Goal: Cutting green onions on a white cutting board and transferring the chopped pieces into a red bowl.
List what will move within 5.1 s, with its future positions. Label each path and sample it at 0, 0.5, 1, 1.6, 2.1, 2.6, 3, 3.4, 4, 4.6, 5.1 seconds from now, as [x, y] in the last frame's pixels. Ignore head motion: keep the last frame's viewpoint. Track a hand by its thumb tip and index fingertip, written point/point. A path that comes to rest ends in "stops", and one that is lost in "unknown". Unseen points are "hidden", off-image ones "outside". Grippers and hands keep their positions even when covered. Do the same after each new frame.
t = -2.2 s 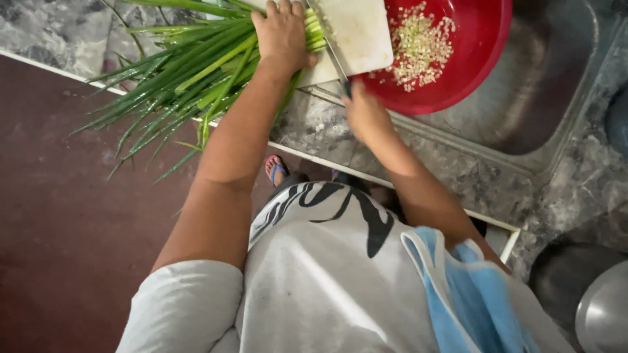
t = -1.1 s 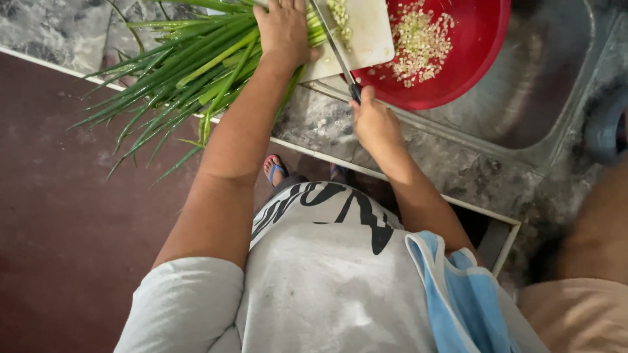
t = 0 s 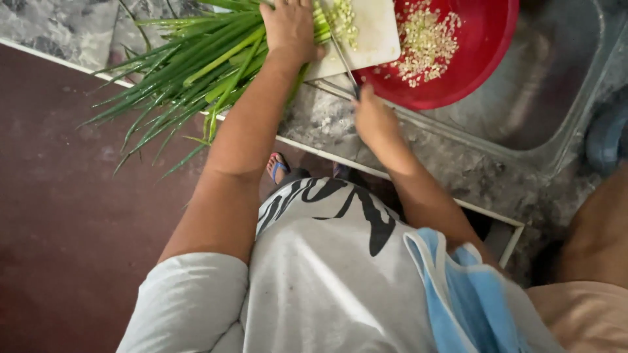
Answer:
kitchen knife with black handle: [342, 59] [345, 59] [340, 53] [347, 71] [341, 54] [338, 57] [341, 68] [351, 44] [402, 47] [352, 42] [346, 49]
left hand: [325, 50]/outside [325, 48]/outside [326, 51]/[305, 0] [325, 48]/outside [324, 49]/outside [324, 52]/[300, 2] [324, 50]/outside [324, 47]/outside [325, 43]/outside [327, 53]/outside [325, 42]/outside
right hand: [356, 100]/[364, 95] [358, 104]/[368, 104] [347, 89]/[356, 86] [357, 110]/[367, 105] [352, 94]/[363, 90] [345, 96]/[354, 88] [346, 105]/[356, 99] [357, 80]/[369, 77] [403, 84]/[412, 85] [361, 85]/[370, 79] [354, 89]/[364, 89]

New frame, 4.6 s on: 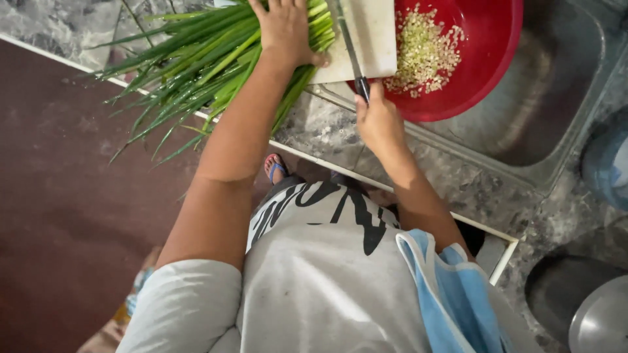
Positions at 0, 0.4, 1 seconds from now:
left hand: [328, 64]/outside [326, 52]/outside [324, 51]/outside

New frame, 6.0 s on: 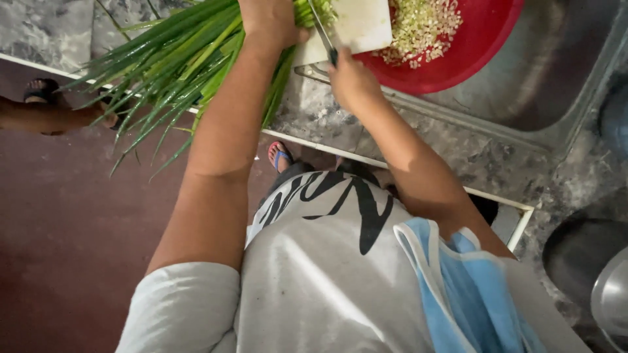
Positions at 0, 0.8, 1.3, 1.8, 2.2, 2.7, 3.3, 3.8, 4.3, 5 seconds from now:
kitchen knife with black handle: [323, 33] [335, 35] [325, 44] [319, 32] [340, 31] [399, 37] [375, 55] [341, 51] [334, 37] [338, 49]
bunch of green onions: [194, 59] [199, 52] [197, 59] [195, 57] [198, 58] [215, 53] [212, 55] [210, 55] [214, 53] [215, 54]
left hand: [309, 36]/[285, 8] [308, 36]/outside [307, 36]/outside [304, 39]/[285, 5] [311, 39]/outside [326, 34]/outside [326, 32]/outside [320, 35]/outside [321, 38]/outside [322, 37]/outside
right hand: [330, 68]/[340, 61] [343, 71]/[353, 68] [332, 79]/[344, 79] [324, 65]/[334, 60] [341, 64]/[352, 60] [392, 73]/[399, 77] [378, 96]/[383, 96] [350, 92]/[360, 91] [340, 76]/[352, 62] [342, 82]/[352, 81]

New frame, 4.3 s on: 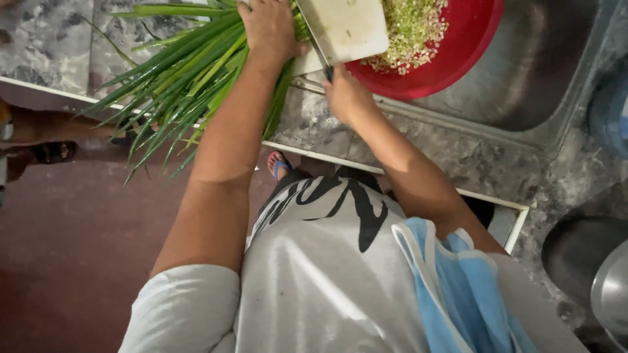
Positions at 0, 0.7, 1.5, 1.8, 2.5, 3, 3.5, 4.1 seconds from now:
kitchen knife with black handle: [318, 47] [323, 58] [348, 52] [378, 39] [313, 43] [314, 42] [329, 56] [317, 44]
bunch of green onions: [204, 67] [206, 68] [201, 71] [207, 72] [201, 78] stops
left hand: [307, 48]/outside [308, 48]/outside [310, 46]/outside [319, 57]/outside [304, 54]/outside [311, 64]/outside [312, 66]/outside [303, 55]/outside
right hand: [326, 83]/[337, 70] [329, 90]/[338, 88] [358, 90]/[370, 84] [382, 76]/[390, 58] [334, 82]/[338, 74] [336, 78]/[336, 66] [325, 62]/[324, 62] [339, 80]/[337, 66]

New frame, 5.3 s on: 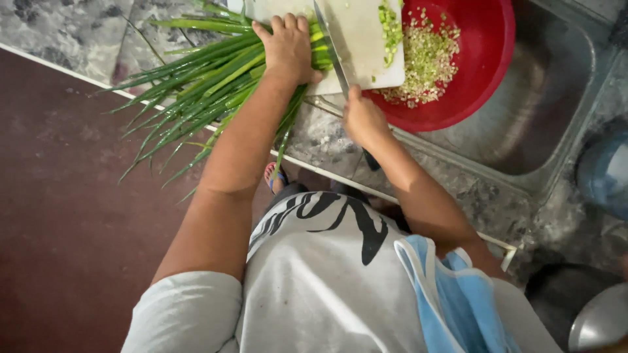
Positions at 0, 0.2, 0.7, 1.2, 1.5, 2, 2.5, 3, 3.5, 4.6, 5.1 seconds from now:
kitchen knife with black handle: [341, 75] [333, 56] [336, 66] [334, 70] [332, 66] [390, 51] [337, 68] [332, 65] [328, 58] [330, 74] [331, 75]
right hand: [349, 104]/[350, 96] [342, 87]/[342, 74] [348, 101]/[348, 78] [344, 98]/[341, 83] [342, 93]/[338, 80] [386, 82]/[391, 70] [347, 107]/[351, 85] [346, 104]/[345, 86] [340, 94]/[337, 77] [346, 113]/[343, 94] [344, 112]/[343, 94]

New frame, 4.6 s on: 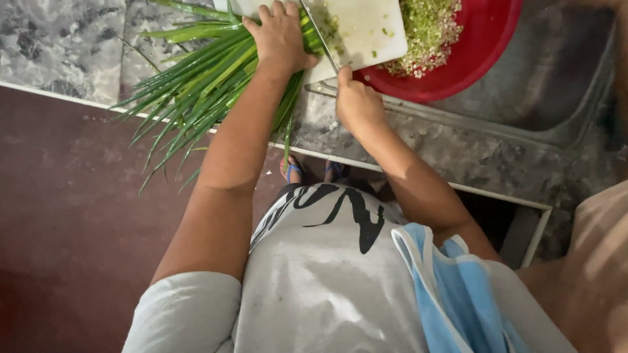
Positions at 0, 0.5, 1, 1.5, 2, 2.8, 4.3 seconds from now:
kitchen knife with black handle: [330, 57] [331, 57] [329, 57] [325, 49] [333, 71] [466, 85] outside
bunch of green onions: [222, 78] [223, 77] [221, 76] [217, 72] [225, 75] [227, 76] [278, 79]
red plastic bowl: [436, 29] [436, 29] [436, 29] [436, 29] [436, 29] [436, 29] outside
left hand: [317, 59]/[289, 1] [317, 58]/outside [317, 59]/[289, 2] [317, 62]/[287, 2] [318, 63]/[289, 11] [321, 63]/outside [511, 53]/[494, 16]
right hand: [352, 95]/[347, 74] [350, 94]/[346, 75] [344, 90]/[341, 71] [343, 83]/[337, 61] [345, 97]/[343, 81] [449, 95]/[450, 94] outside

